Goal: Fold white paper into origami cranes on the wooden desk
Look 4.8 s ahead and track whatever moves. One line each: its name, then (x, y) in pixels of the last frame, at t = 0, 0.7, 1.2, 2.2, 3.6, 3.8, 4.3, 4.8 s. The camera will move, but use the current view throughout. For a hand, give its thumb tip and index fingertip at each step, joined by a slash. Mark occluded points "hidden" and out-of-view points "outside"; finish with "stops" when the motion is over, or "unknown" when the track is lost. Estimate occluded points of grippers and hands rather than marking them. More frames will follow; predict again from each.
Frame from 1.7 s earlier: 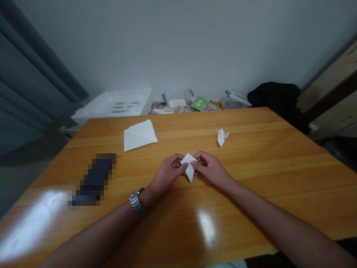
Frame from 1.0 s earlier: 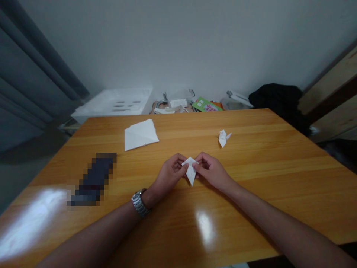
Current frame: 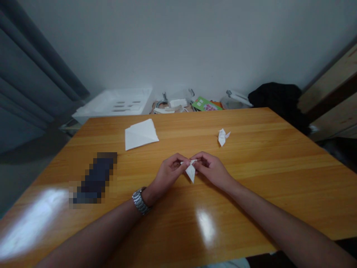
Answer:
partly folded white origami paper: (191, 170) (190, 166) (191, 167) (191, 169) (190, 164) (192, 161) (192, 162) (190, 167)
right hand: (192, 163)/(192, 162) (193, 161)/(194, 162) (191, 163)/(193, 165) (191, 166)/(192, 167) (196, 159)/(197, 160) (198, 155)/(197, 161) (194, 160)/(192, 165) (193, 167)/(192, 157)

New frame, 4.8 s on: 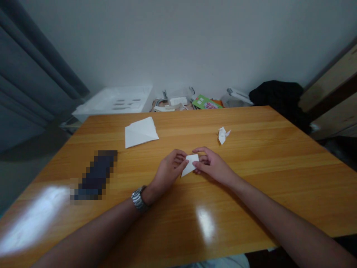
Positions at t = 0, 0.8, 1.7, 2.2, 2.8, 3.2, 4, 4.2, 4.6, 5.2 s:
right hand: (193, 164)/(192, 155) (194, 161)/(191, 160) (194, 161)/(192, 162) (195, 159)/(193, 158) (195, 160)/(191, 159) (194, 160)/(193, 160) (193, 163)/(193, 165) (193, 162)/(193, 165) (194, 162)/(193, 165) (193, 164)/(191, 167)

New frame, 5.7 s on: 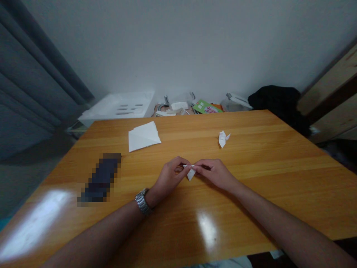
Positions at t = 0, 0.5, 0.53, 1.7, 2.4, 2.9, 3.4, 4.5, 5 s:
left hand: (192, 167)/(190, 168) (191, 166)/(189, 168) (190, 166)/(189, 167) (190, 166)/(188, 167) (189, 165)/(188, 167) (191, 168)/(189, 169) (191, 167)/(190, 168) (192, 176)/(195, 165) (195, 182)/(197, 168)
right hand: (194, 167)/(192, 172) (193, 167)/(192, 173) (193, 167)/(192, 172) (194, 167)/(191, 173) (195, 166)/(193, 172) (195, 168)/(194, 175) (194, 167)/(193, 172) (198, 167)/(197, 167) (202, 170)/(199, 168)

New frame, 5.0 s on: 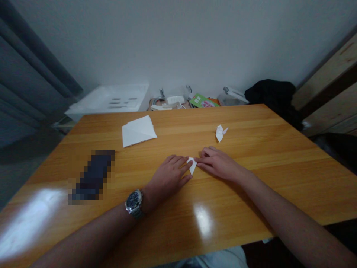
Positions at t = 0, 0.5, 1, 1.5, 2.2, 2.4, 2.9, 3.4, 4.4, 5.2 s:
left hand: (192, 177)/(194, 163) (191, 175)/(194, 163) (191, 176)/(195, 163) (189, 176)/(196, 166) (189, 176)/(197, 167) (189, 177)/(197, 166) (189, 171)/(194, 158) (189, 166)/(189, 166) stops
right hand: (199, 165)/(195, 163) (198, 163)/(194, 163) (197, 164)/(192, 163) (197, 160)/(193, 158) (197, 154)/(194, 154) (198, 162)/(192, 158) (198, 164)/(193, 159) (197, 164)/(195, 161) (197, 164)/(196, 167) (198, 175)/(195, 170)

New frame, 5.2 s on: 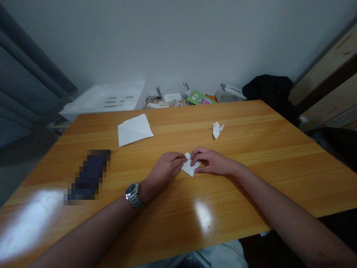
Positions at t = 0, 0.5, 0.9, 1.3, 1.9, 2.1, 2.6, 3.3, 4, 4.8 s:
partly folded white origami paper: (190, 165) (189, 164) (189, 166) (189, 165) (188, 163) (187, 165) (187, 160) (186, 157) (188, 161) (186, 160)
left hand: (184, 165)/(188, 161) (187, 167)/(188, 161) (185, 165)/(185, 162) (183, 162)/(183, 164) (181, 162)/(183, 161) (180, 162)/(182, 162) (183, 161)/(180, 161) (185, 153)/(183, 149) (180, 157)/(176, 156) (185, 155)/(182, 154)
right hand: (195, 172)/(192, 168) (194, 164)/(194, 165) (194, 159)/(194, 162) (191, 168)/(188, 162) (190, 159)/(193, 161) (191, 162)/(190, 160) (191, 161)/(191, 160) (190, 161)/(193, 161) (192, 161)/(190, 157) (187, 157)/(187, 157)

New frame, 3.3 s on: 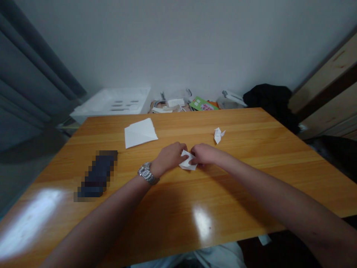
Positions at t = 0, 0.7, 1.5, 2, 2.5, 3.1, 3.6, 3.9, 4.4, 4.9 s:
left hand: (187, 156)/(186, 152) (183, 160)/(178, 159) (187, 158)/(184, 157) (187, 156)/(188, 157) (189, 160)/(189, 157) (190, 164)/(189, 158) (187, 157)/(186, 157) (187, 158)/(186, 158) (185, 156)/(184, 159) (188, 158)/(186, 160)
right hand: (192, 164)/(195, 164) (194, 165)/(192, 160) (190, 160)/(189, 160) (191, 158)/(189, 157) (192, 158)/(189, 156) (191, 160)/(189, 155) (192, 159)/(192, 156) stops

